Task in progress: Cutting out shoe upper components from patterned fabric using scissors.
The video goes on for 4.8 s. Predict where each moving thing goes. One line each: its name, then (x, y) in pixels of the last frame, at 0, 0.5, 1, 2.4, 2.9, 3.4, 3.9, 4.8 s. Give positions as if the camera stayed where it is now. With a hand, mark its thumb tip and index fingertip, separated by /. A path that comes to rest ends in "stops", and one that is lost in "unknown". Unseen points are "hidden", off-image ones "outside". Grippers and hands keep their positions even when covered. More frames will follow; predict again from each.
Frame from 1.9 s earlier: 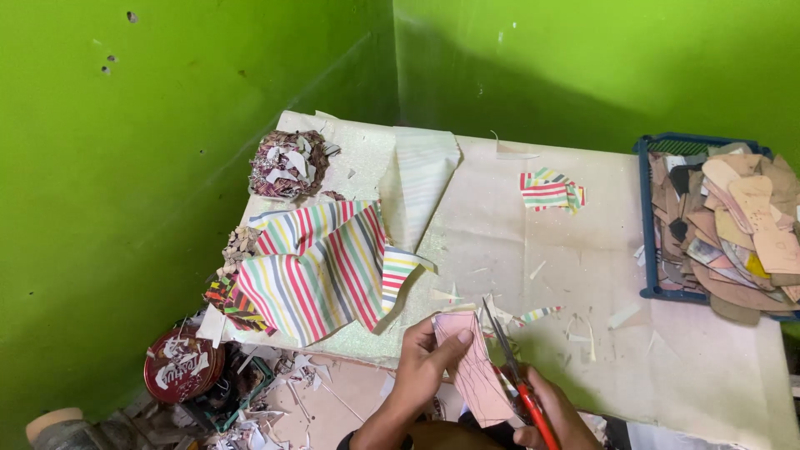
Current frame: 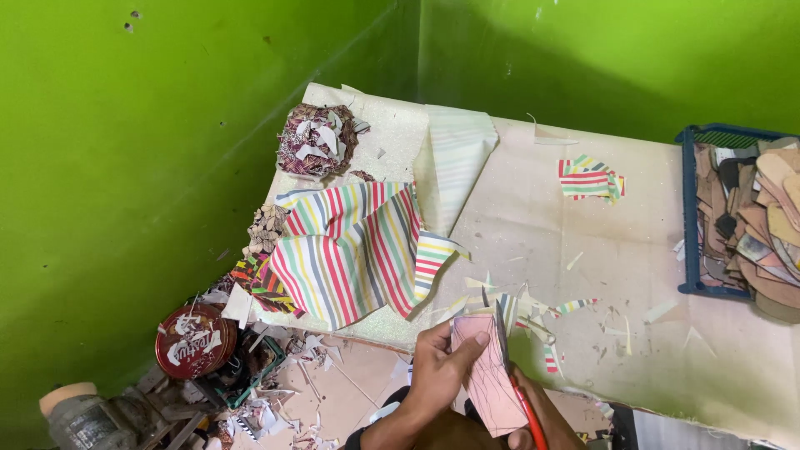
scissors with red and yellow handles: hidden (510, 377) (506, 376) (503, 380) (500, 381) (500, 378) (524, 380) (661, 355)
pink pattern template with striped fabric piece: (488, 374) (484, 376) (481, 375) (478, 384) (476, 388) (475, 392) (478, 394) (597, 409)
left hand: (484, 337)/(490, 334) (480, 339)/(485, 337) (476, 339)/(481, 341) (474, 347)/(478, 348) (475, 351)/(477, 354) (475, 355)/(481, 353) (480, 360)/(482, 357) (638, 400)/(621, 390)

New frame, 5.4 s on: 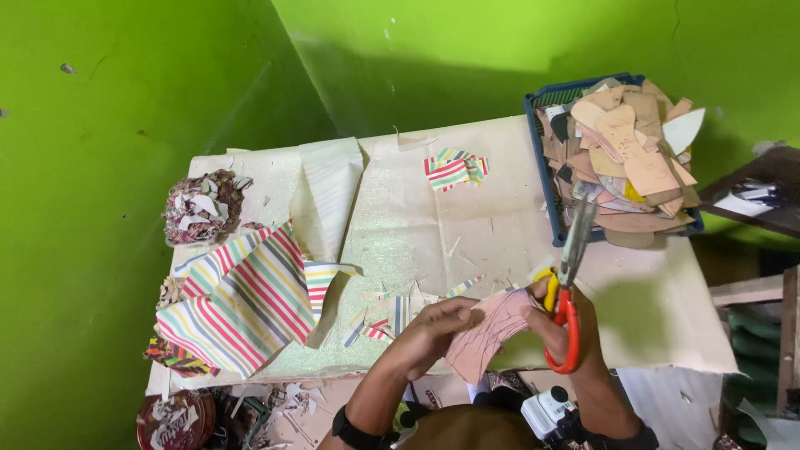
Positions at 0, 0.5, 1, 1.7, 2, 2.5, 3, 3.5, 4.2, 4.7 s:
scissors with red and yellow handles: (564, 285) (571, 250) (559, 261) (535, 281) (541, 289) (551, 323) (538, 325) (534, 321) stops
pink pattern template with striped fabric piece: (488, 331) (501, 305) (498, 304) (485, 331) (478, 328) (464, 326) stops
left hand: (468, 314)/(483, 309) (480, 316)/(486, 296) (488, 320)/(482, 299) (500, 301)/(504, 296) (487, 299)/(492, 293) (473, 301)/(472, 281) (474, 297)/(469, 278) (476, 295)/(471, 277) (475, 299)/(470, 282) (475, 304)/(471, 289)
right hand: (524, 312)/(537, 298) (535, 282)/(546, 264) (526, 286)/(538, 272) (509, 301)/(520, 288) (530, 318)/(526, 307) (564, 362)/(545, 339) (540, 323)/(536, 344) (566, 339)/(525, 342) (557, 341)/(532, 348) (577, 341)/(525, 344)

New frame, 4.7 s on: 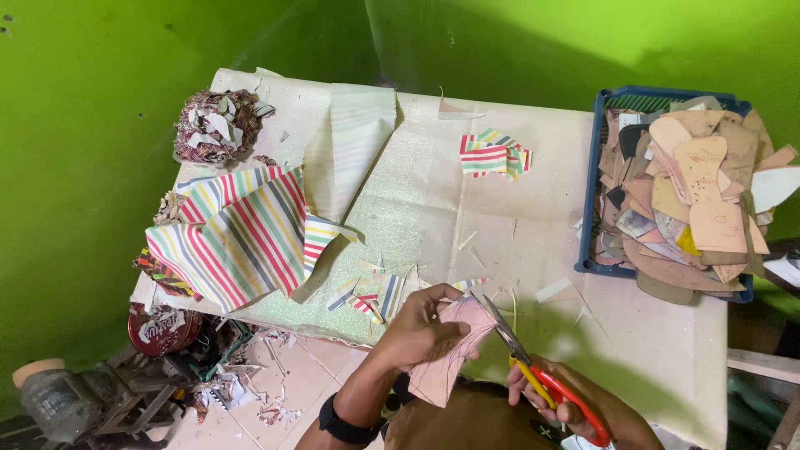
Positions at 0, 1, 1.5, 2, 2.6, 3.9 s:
scissors with red and yellow handles: (526, 361) (525, 363) (523, 363) (522, 364) (522, 363) (516, 319)
pink pattern template with striped fabric piece: (449, 349) (448, 353) (446, 353) (445, 353) (443, 354) (417, 348)
left hand: (468, 329)/(468, 310) (466, 331)/(467, 310) (466, 331)/(467, 311) (464, 331)/(462, 309) (462, 333)/(460, 314) (429, 319)/(431, 309)
right hand: (565, 408)/(511, 378) (562, 419)/(512, 388) (555, 420)/(516, 389) (578, 424)/(510, 387) (555, 425)/(519, 390) (517, 339)/(531, 325)

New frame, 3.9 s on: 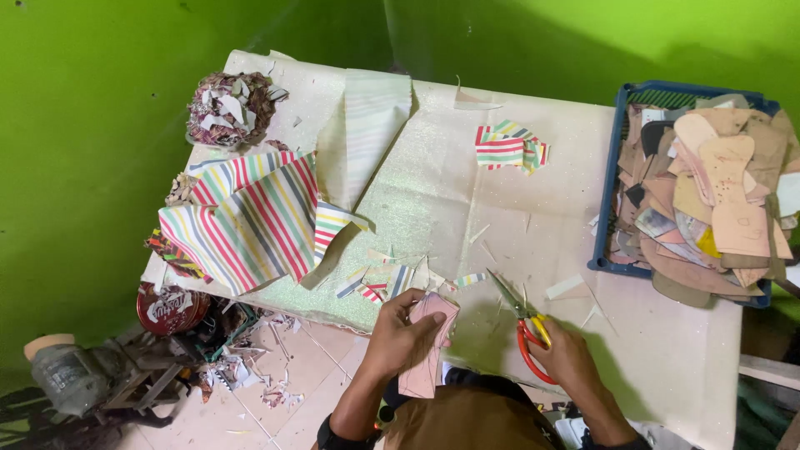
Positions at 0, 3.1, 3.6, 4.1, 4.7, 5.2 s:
scissors with red and yellow handles: (524, 318) hidden hidden (555, 364) (566, 400) (537, 422)
pink pattern template with striped fabric piece: (428, 344) hidden hidden (476, 339) (492, 429) (460, 446)

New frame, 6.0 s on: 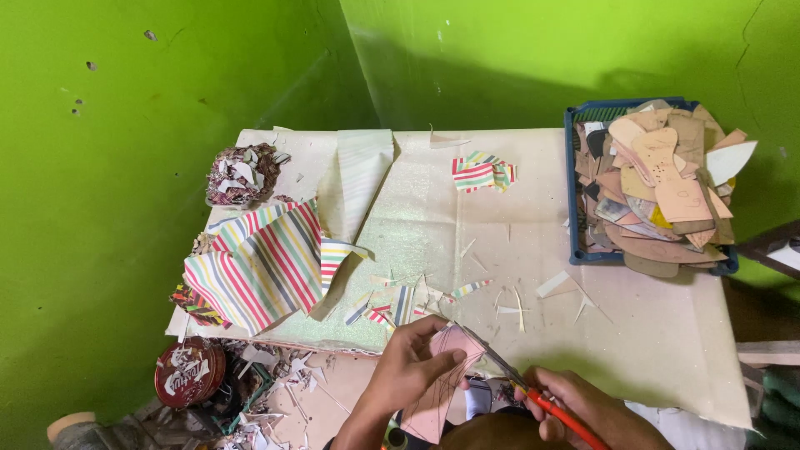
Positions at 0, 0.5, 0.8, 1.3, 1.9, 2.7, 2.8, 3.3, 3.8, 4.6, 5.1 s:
scissors with red and yellow handles: (525, 387) (521, 393) (518, 395) (515, 394) (513, 384) (523, 327) (514, 329) (529, 318) (532, 277) (510, 294) (527, 357)
pink pattern template with striped fabric piece: (440, 379) (433, 386) (431, 391) (435, 393) (440, 395) (456, 391) (459, 390) (475, 355) (459, 302) (442, 297) (420, 292)
left hand: (462, 354)/(466, 334) (457, 362)/(461, 346) (454, 365)/(456, 352) (458, 369)/(460, 356) (467, 372)/(474, 357) (485, 373)/(481, 361) (491, 371)/(487, 361) (469, 357)/(468, 344) (457, 323)/(449, 289) (458, 299)/(464, 300) (441, 298)/(443, 308)
right hand: (547, 378)/(524, 401) (545, 410)/(539, 385) (539, 435)/(532, 377) (524, 431)/(517, 386) (521, 433)/(518, 377) (508, 359)/(506, 335) (497, 360)/(497, 335) (512, 339)/(517, 318) (505, 299)/(516, 287) (487, 313)/(500, 301) (522, 386)/(514, 362)

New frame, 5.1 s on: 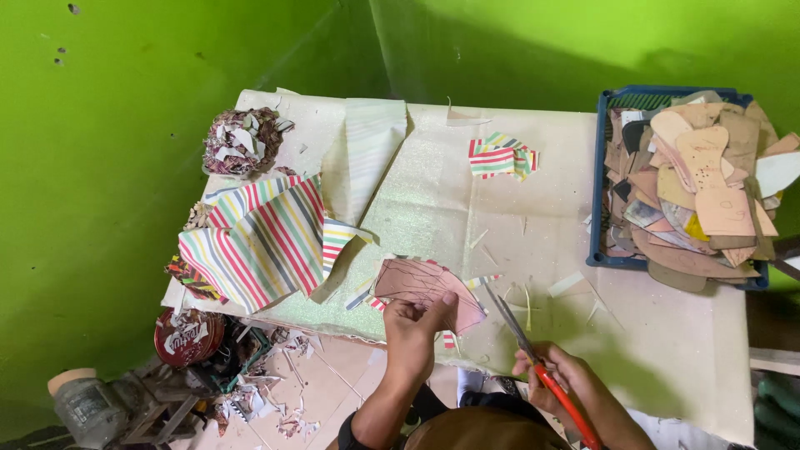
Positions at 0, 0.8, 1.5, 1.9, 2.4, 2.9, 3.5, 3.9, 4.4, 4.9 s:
scissors with red and yellow handles: (534, 359) (526, 366) (523, 369) (521, 371) (522, 370) (518, 368) (511, 365) (510, 362) stops
pink pattern template with striped fabric piece: (428, 290) (444, 299) (439, 305) (435, 308) (438, 312) (438, 324) (425, 332) stops
left hand: (449, 298)/(451, 308) (466, 307)/(469, 312) (460, 309)/(463, 313) (455, 313)/(458, 317) (461, 319)/(461, 327) (462, 328)/(460, 320) (454, 337)/(452, 330) (452, 339)/(450, 333) stops
right hand: (527, 389)/(520, 363) (518, 398)/(515, 370) (519, 394)/(517, 383) (510, 404)/(525, 385) (507, 408)/(531, 386) (498, 418)/(529, 368) (486, 416)/(524, 345) (485, 412)/(530, 345) stops

